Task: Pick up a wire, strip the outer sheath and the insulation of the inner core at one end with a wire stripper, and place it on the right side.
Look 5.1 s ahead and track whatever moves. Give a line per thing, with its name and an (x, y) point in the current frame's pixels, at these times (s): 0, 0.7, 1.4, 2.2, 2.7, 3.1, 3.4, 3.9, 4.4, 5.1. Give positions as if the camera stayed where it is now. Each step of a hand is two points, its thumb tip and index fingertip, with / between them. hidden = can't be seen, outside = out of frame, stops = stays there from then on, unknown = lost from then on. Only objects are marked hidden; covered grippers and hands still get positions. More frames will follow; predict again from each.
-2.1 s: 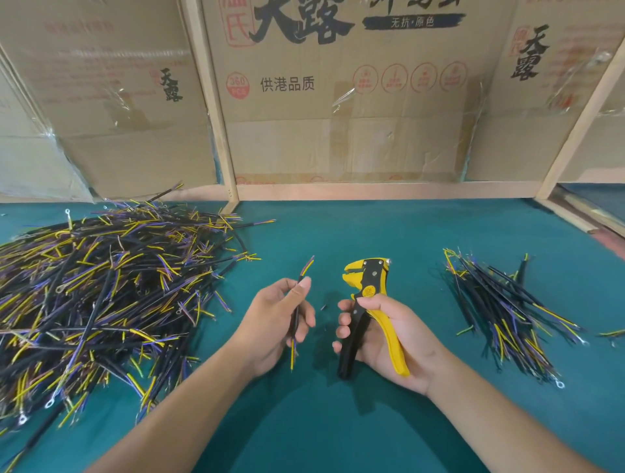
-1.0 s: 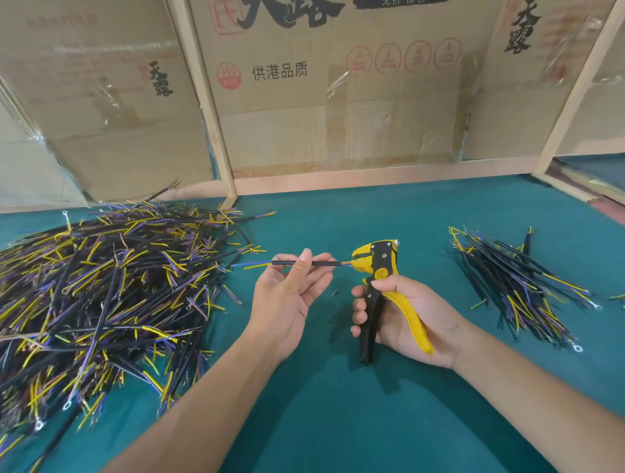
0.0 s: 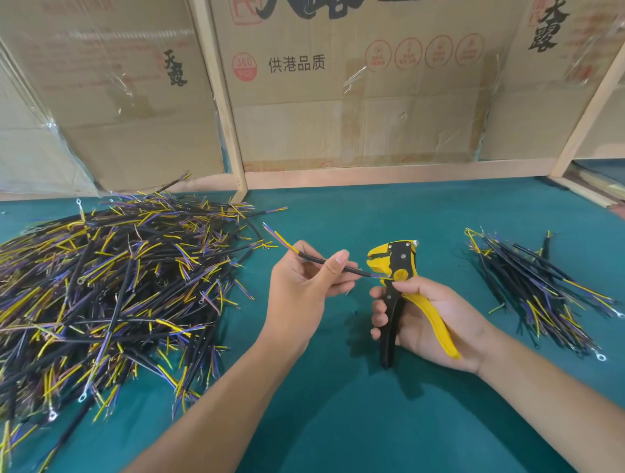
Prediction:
yellow and black wire stripper: (401, 285) (405, 288) (400, 285) (399, 285) (398, 285) (397, 284) (398, 285) (425, 269) (403, 284) (410, 284)
black wire with yellow and purple cores: (322, 261) (316, 255) (317, 249) (320, 255) (320, 257) (323, 259) (317, 258) (354, 282) (342, 318) (323, 308)
left hand: (344, 250)/(324, 265) (317, 237)/(306, 258) (324, 239)/(324, 247) (331, 242)/(315, 257) (330, 245)/(315, 259) (335, 248)/(318, 261) (334, 248)/(320, 264) (371, 284)/(360, 282) (391, 288)/(376, 285) (347, 270)/(352, 272)
right hand: (388, 285)/(369, 296) (390, 293)/(372, 300) (387, 287)/(369, 297) (385, 285)/(368, 297) (385, 287)/(368, 297) (384, 285)/(367, 298) (384, 284)/(367, 298) (394, 264)/(391, 272) (373, 293)/(367, 297) (381, 295)/(366, 291)

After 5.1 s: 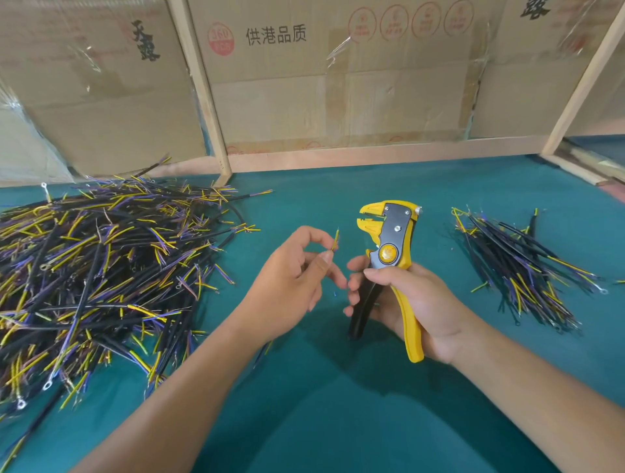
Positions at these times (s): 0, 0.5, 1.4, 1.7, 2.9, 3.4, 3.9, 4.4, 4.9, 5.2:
yellow and black wire stripper: (389, 263) (389, 264) (395, 263) (391, 266) (391, 275) (380, 294) stops
black wire with yellow and purple cores: (301, 291) (316, 294) (323, 289) (320, 290) (284, 266) (293, 266) (296, 269) (296, 272) stops
left hand: (325, 251)/(330, 253) (349, 266)/(347, 278) (355, 268)/(353, 276) (352, 267)/(348, 277) (308, 232)/(305, 243) (318, 242)/(316, 245) (314, 237)/(318, 248) (311, 229)/(316, 250) (319, 233)/(332, 244) (316, 230)/(317, 247)
right hand: (360, 275)/(345, 272) (358, 269)/(355, 278) (369, 272)/(367, 281) (366, 274)/(366, 285) (361, 294)/(342, 298) (352, 316)/(346, 322) (345, 316)/(347, 329) (345, 311)/(358, 331) (347, 308)/(365, 329) (345, 311)/(364, 331)

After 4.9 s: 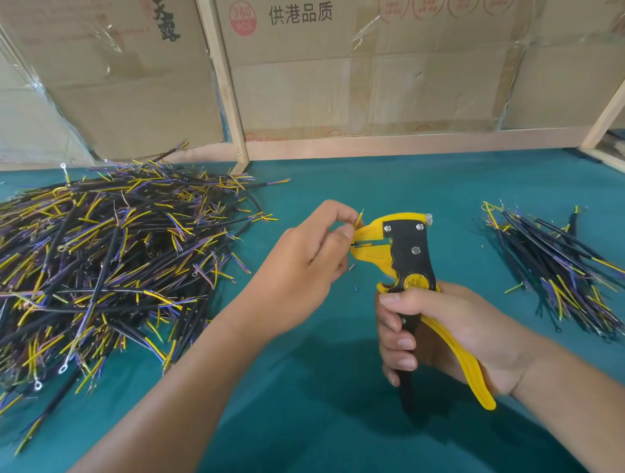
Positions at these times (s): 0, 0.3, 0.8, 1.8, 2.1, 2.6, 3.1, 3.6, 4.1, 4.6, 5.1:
yellow and black wire stripper: (417, 293) (415, 294) (414, 293) (419, 298) (423, 297) (424, 286) (448, 256) (425, 274) (435, 263) (433, 264) (440, 258)
black wire with yellow and purple cores: (324, 263) (323, 267) (315, 281) (315, 275) (316, 274) (316, 270) (313, 259) (345, 279) (349, 282) (361, 288) (328, 259)
left hand: (346, 222)/(360, 235) (344, 219)/(344, 237) (337, 223)/(332, 240) (343, 217)/(337, 238) (344, 215)/(338, 236) (341, 217)/(335, 235) (342, 215)/(334, 228) (381, 268)/(378, 266) (385, 276)/(388, 271) (398, 283)/(411, 275) (357, 263)/(347, 243)
right hand: (375, 304)/(394, 328) (374, 308)/(393, 330) (376, 308)/(390, 330) (378, 304)/(398, 336) (380, 305)/(404, 339) (386, 289)/(415, 326) (412, 252)/(401, 269) (383, 271)/(383, 287) (398, 251)/(386, 271) (397, 253)/(391, 274) (400, 259)/(395, 276)

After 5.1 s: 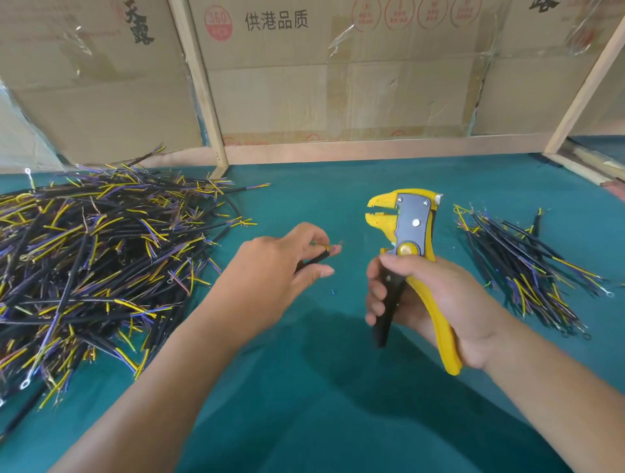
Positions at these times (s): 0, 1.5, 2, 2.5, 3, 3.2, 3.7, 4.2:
yellow and black wire stripper: (408, 261) (399, 275) (408, 267) (408, 267) (393, 282) (393, 284) (393, 287) (397, 285)
black wire with yellow and purple cores: (303, 263) (297, 254) (334, 277) (325, 272) (297, 242) (299, 245) stops
left hand: (331, 267)/(322, 248) (324, 244)/(311, 232) (357, 265)/(342, 259) (348, 262)/(334, 255) (316, 233)/(304, 224) (321, 233)/(307, 227) (326, 234)/(311, 230) (329, 235)/(315, 230)
right hand: (372, 263)/(367, 280) (371, 282)/(361, 300) (371, 257)/(364, 284) (368, 272)/(382, 282) (361, 297)/(361, 306) stops

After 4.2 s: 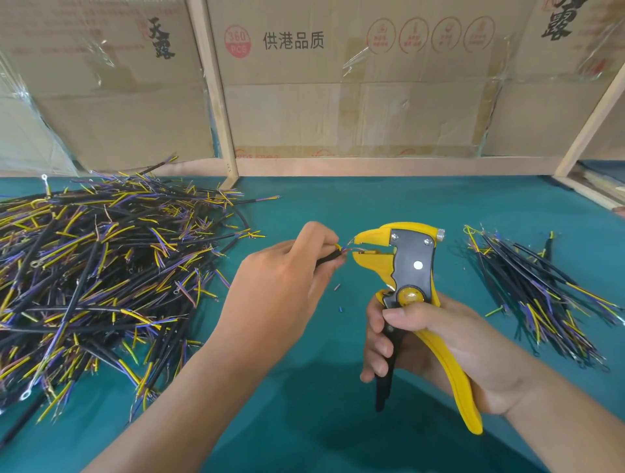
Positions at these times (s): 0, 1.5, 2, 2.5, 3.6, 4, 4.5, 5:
yellow and black wire stripper: (411, 307) (417, 316) (421, 309) (425, 298) (416, 313) (415, 318) (414, 318) (422, 320)
black wire with yellow and purple cores: (314, 263) (310, 275) (301, 281) (310, 282) (304, 291) (301, 294) stops
left hand: (342, 253)/(327, 247) (343, 271)/(340, 255) (338, 243)/(337, 248) (345, 255)/(347, 241) (343, 250)/(338, 227) (339, 247)/(332, 235) (338, 248)/(330, 234) (339, 246)/(331, 227)
right hand: (377, 321)/(374, 332) (378, 318)/(387, 353) (386, 315)/(390, 337) (389, 307)/(388, 325) (383, 325)/(382, 345) (383, 331)/(384, 352) (382, 314)/(387, 358) (391, 311)/(390, 361)

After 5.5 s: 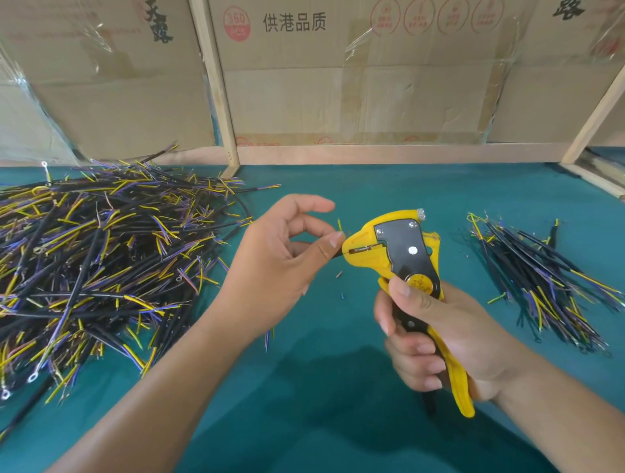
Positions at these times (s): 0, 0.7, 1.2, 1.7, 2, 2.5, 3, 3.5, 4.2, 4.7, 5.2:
yellow and black wire stripper: (420, 294) (417, 283) (409, 286) (412, 283) (413, 280) (408, 273) (401, 288) (401, 284) (389, 274) stops
black wire with yellow and purple cores: (301, 279) (284, 257) (318, 269) (334, 280) (333, 279) (324, 258) (451, 256) hidden hidden hidden hidden
left hand: (335, 233)/(330, 209) (314, 225)/(313, 216) (352, 264)/(354, 264) (361, 279)/(362, 278) (361, 275)/(359, 276) (338, 257)/(346, 250) (442, 208)/(441, 208) (439, 219)/(433, 207) (275, 274)/(269, 267) (273, 275)/(267, 270) (260, 269)/(260, 259)
right hand: (395, 288)/(390, 332) (391, 281)/(363, 301) (377, 272)/(357, 294) (373, 281)/(377, 294) (374, 281)/(379, 293) (373, 272)/(376, 281) (372, 271)/(375, 282) (373, 273)/(369, 276) (374, 277)/(344, 285) stops

